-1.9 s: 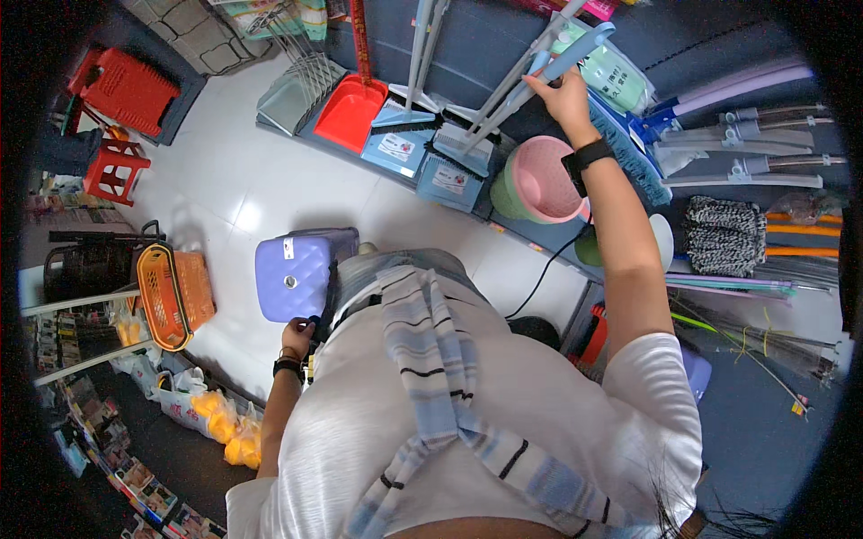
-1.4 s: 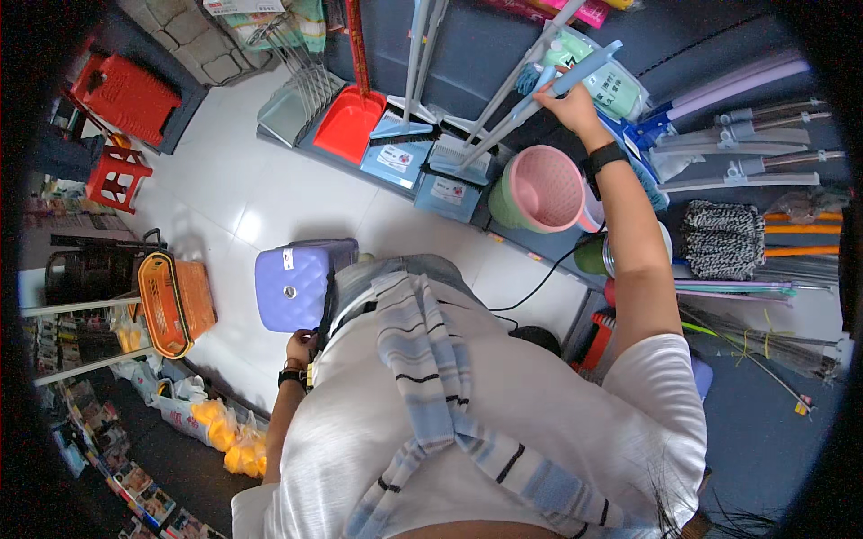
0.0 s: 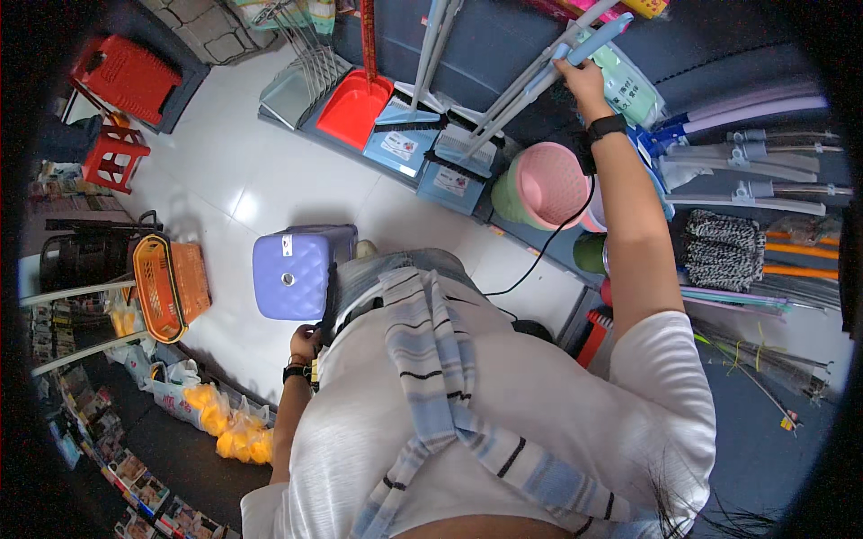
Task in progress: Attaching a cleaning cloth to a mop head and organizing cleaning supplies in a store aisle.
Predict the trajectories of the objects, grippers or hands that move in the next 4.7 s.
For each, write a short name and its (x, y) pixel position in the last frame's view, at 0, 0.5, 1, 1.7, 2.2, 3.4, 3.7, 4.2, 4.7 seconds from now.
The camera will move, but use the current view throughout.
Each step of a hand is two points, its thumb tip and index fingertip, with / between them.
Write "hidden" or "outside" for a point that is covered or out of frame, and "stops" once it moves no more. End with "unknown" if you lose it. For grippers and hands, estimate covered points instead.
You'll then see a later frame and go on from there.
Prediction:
blue broom and dustpan set: (502, 121) (472, 143) stops
blue-handled broom: (426, 54) (426, 54) (426, 54) (426, 54) (426, 54) (444, 45) stops
left hand: (320, 328)/(316, 325) (318, 319)/(313, 316) (305, 302)/(303, 296) (305, 328)/(303, 329) (301, 270)/(299, 272) (282, 227)/(278, 236) (286, 235)/(280, 240) (287, 262)/(285, 266) (286, 280)/(285, 284)
right hand: (554, 59)/(563, 63) (605, 51)/(621, 32) unknown

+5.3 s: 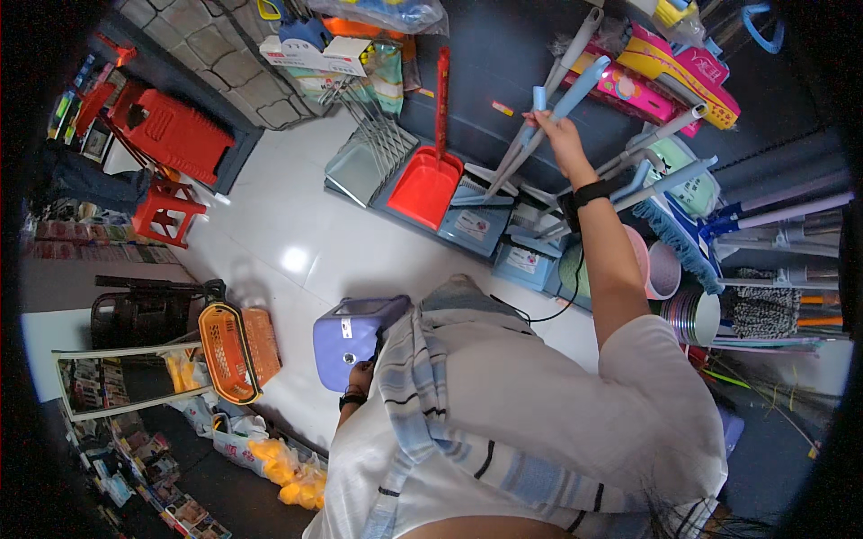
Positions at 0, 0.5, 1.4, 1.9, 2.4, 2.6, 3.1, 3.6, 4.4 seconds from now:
left hand: (376, 363)/(371, 363) (373, 361)/(370, 362) (371, 358)/(369, 361) (384, 364)/(380, 367) (382, 364)/(378, 367) (385, 364)/(380, 367) (383, 362)/(377, 364) (367, 364)/(364, 365) (476, 206)/(459, 183)
right hand: (538, 111)/(531, 122) (532, 108)/(531, 125) (530, 105)/(521, 111) (547, 116)/(543, 125) (537, 114)/(536, 117) (535, 116)/(533, 118) (534, 121)/(531, 125) (540, 130)/(538, 133) (529, 140)/(522, 119)

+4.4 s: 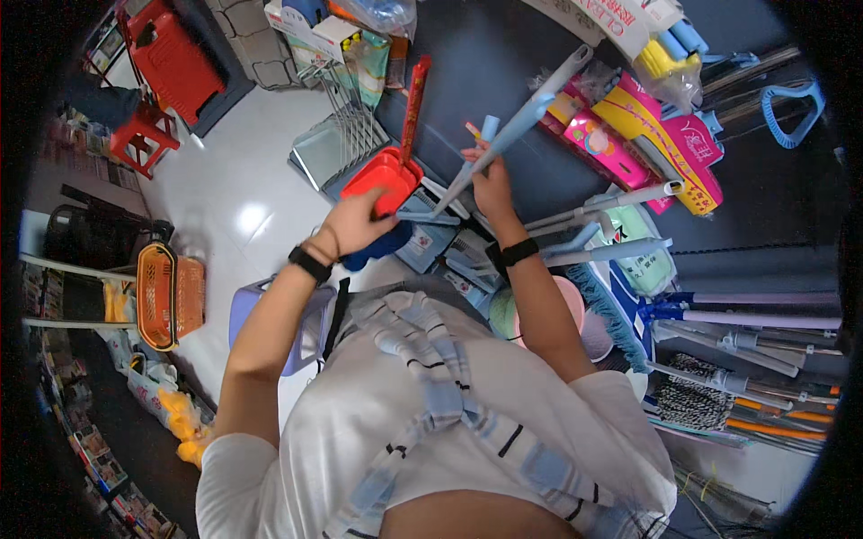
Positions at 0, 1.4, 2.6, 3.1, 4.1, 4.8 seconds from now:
blue-handled broom: (477, 164) (427, 188) (349, 300) (328, 298) (305, 329) (252, 323)
blue long-handled dustpan: (423, 240) (434, 220) (420, 234) (418, 236) (413, 242) (321, 189)
dark blue cloth: (379, 244) (422, 240) (341, 330) (325, 333) (307, 355) (269, 360)
left hand: (393, 222)/(386, 193) (440, 199)/(431, 195) (334, 315)/(339, 308) (317, 322)/(320, 314) (297, 353)/(303, 346) (247, 354)/(255, 344)
right hand: (477, 169)/(477, 145) (422, 153)/(422, 150) (471, 139)/(476, 148) (443, 174)/(450, 188) (424, 312)/(427, 319) (427, 354)/(430, 332)

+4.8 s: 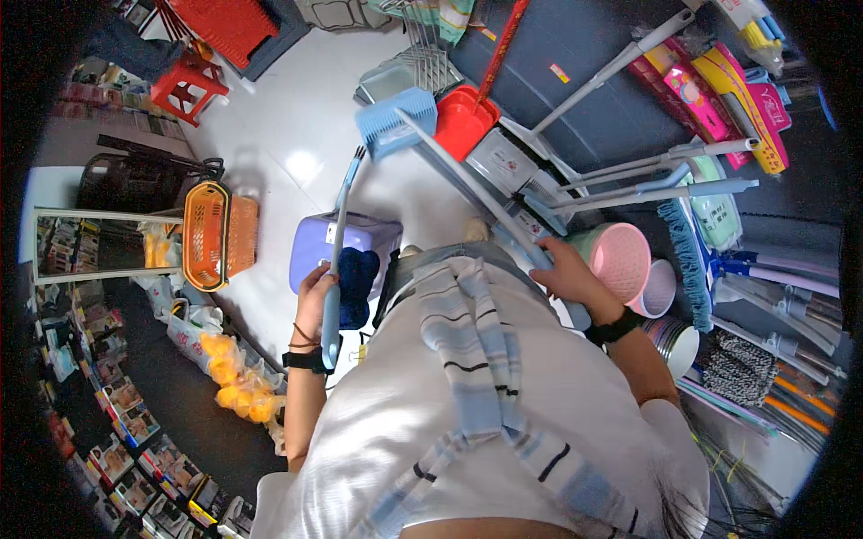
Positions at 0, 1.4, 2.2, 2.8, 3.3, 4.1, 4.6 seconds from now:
blue-handled broom: (338, 243) (343, 251) (368, 250) (349, 263) (351, 249) (419, 213) (487, 157)
blue long-handled dustpan: (396, 123) (410, 114) (470, 154) (495, 179) (495, 186) (507, 185) (524, 185)
dark blue cloth: (356, 284) (346, 300) (360, 296) (362, 288) (358, 284) (413, 238) (483, 187)
left hand: (332, 277)/(339, 268) (315, 290)/(335, 279) (329, 279)/(343, 270) (335, 270)/(348, 260) (335, 262)/(335, 258) (422, 210)/(414, 210) (493, 165)/(493, 162)
right hand: (537, 274)/(538, 252) (512, 263)/(514, 238) (555, 237)/(546, 232) (558, 202)/(556, 209) (560, 172)/(550, 176) (553, 157)/(545, 140) (549, 139)/(557, 132)

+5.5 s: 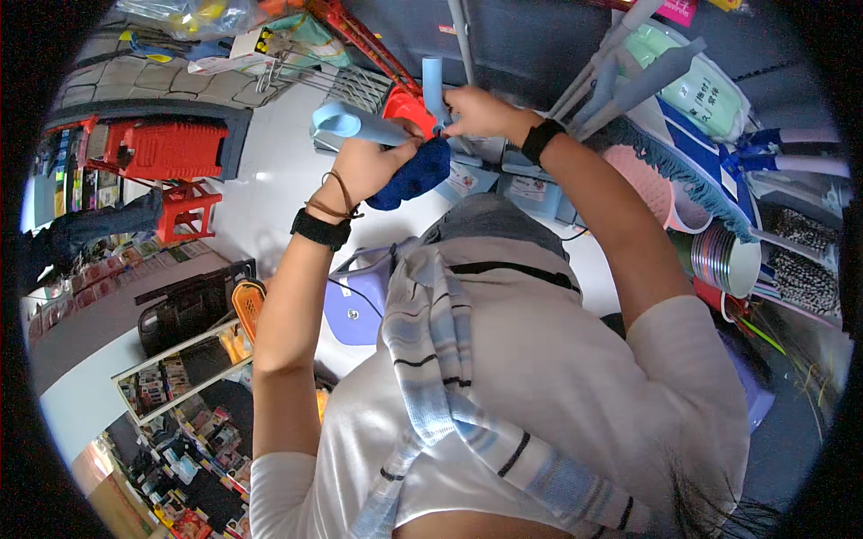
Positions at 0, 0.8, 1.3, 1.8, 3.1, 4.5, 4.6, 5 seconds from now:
blue-handled broom: (398, 136) (456, 96) (451, 95) (445, 91) (226, 318) (263, 244) (261, 240) (263, 236)
blue long-handled dustpan: (465, 175) (473, 99) (470, 85) (459, 88) (124, 328) (272, 289) stops
gray-handled broom: (464, 40) (464, 40) (464, 40) (464, 40) (463, 12) (463, 106) (462, 107) (459, 114)
gray long-handled dustpan: (456, 139) (456, 139) (456, 139) (456, 139) (456, 139) (441, 153) stops
dark blue cloth: (415, 174) (444, 157) (437, 155) (433, 157) (343, 303) (310, 232) stops
left hand: (416, 146)/(413, 141) (445, 123)/(450, 116) (440, 123)/(442, 115) (438, 126)/(438, 111) (319, 300)/(305, 274) (291, 212)/(293, 210) (286, 210)/(287, 208) (288, 206)/(287, 202)
right hand: (446, 134)/(438, 105) (462, 125)/(454, 88) (451, 125)/(446, 92) (455, 128)/(447, 95) (428, 10)/outside (417, 122)/(427, 84) (414, 123)/(421, 87) (411, 130)/(417, 97)

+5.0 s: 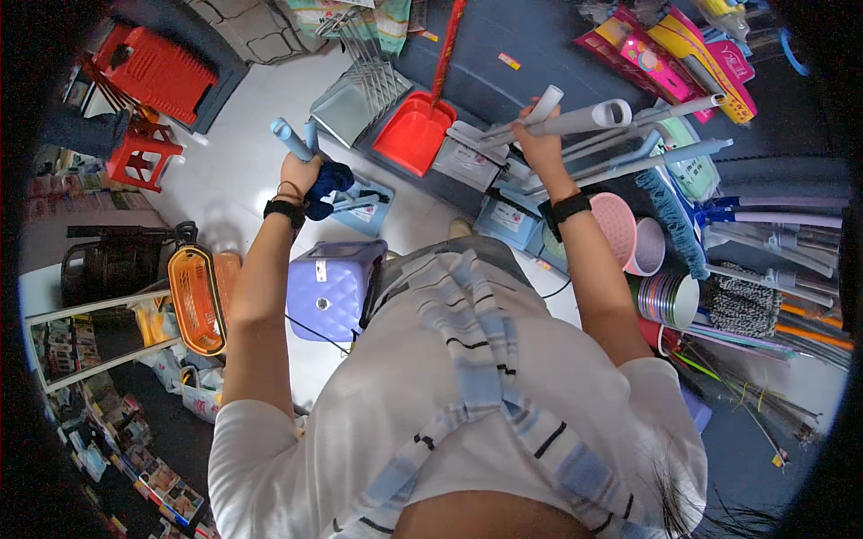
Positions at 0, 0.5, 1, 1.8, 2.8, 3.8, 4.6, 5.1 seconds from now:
blue-handled broom: (314, 164) (327, 139) (339, 147) stops
blue long-handled dustpan: (361, 206) (372, 203) (386, 194) stops
gray-handled broom: (537, 129) (549, 129) (556, 89) (500, 117) (467, 185) (420, 264) (378, 260) (385, 277)
gray long-handled dustpan: (468, 159) (477, 159) (483, 157) (454, 197) (496, 194) (478, 160) (461, 153) (456, 157)
dark blue cloth: (328, 187) (338, 164) (339, 252) (403, 239) (479, 227) (455, 275) (406, 275) (395, 293)
left hand: (320, 154)/(316, 151) (323, 136)/(313, 130) (321, 224)/(324, 219) (388, 218)/(383, 186) (495, 190)/(497, 174) (431, 299)/(439, 289) (389, 270)/(386, 265) (396, 293)/(386, 279)
right hand: (513, 124)/(531, 101) (526, 124)/(542, 103) (539, 81)/(548, 75) (479, 119)/(496, 111) (466, 167)/(453, 156) (524, 54)/(543, 68) (517, 69)/(531, 84) (504, 79)/(521, 90)

